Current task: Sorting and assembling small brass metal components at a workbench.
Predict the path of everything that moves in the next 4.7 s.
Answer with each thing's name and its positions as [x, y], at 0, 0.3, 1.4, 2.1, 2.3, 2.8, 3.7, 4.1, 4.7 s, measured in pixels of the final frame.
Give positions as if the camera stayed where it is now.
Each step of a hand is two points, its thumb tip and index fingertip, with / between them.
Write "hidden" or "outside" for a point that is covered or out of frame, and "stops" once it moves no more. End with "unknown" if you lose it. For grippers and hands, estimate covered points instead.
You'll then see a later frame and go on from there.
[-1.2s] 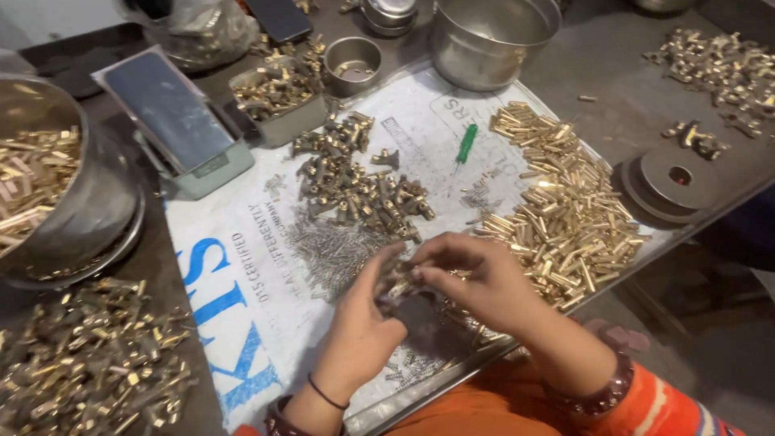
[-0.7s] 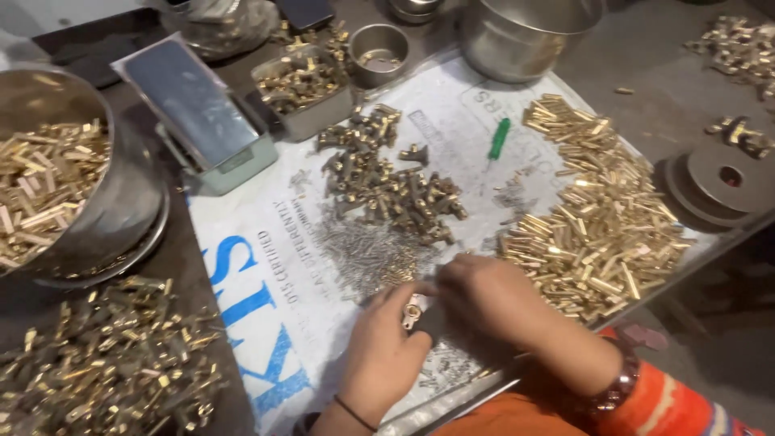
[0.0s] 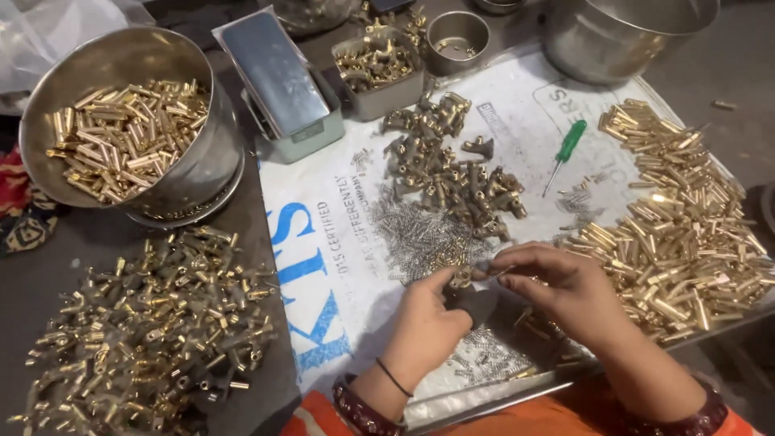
small brass fitting: [461, 279] [476, 300] [467, 296] [490, 307] [490, 311] [465, 322] [462, 307] [465, 310] [461, 304]
left hand: [477, 316]/[482, 279] [481, 322]/[483, 289] [488, 311]/[490, 293] [488, 339]/[501, 314] [495, 338]/[509, 318] [473, 306]/[487, 316] [457, 277]/[478, 321] [460, 284]/[482, 319] [457, 287]/[480, 313]
right hand: [513, 285]/[502, 266] [508, 300]/[501, 279] [557, 253]/[563, 238] [511, 285]/[508, 276] [508, 297]/[508, 285] [561, 249]/[556, 240] [527, 260]/[532, 252] [561, 247]/[561, 235] [531, 265]/[528, 251]

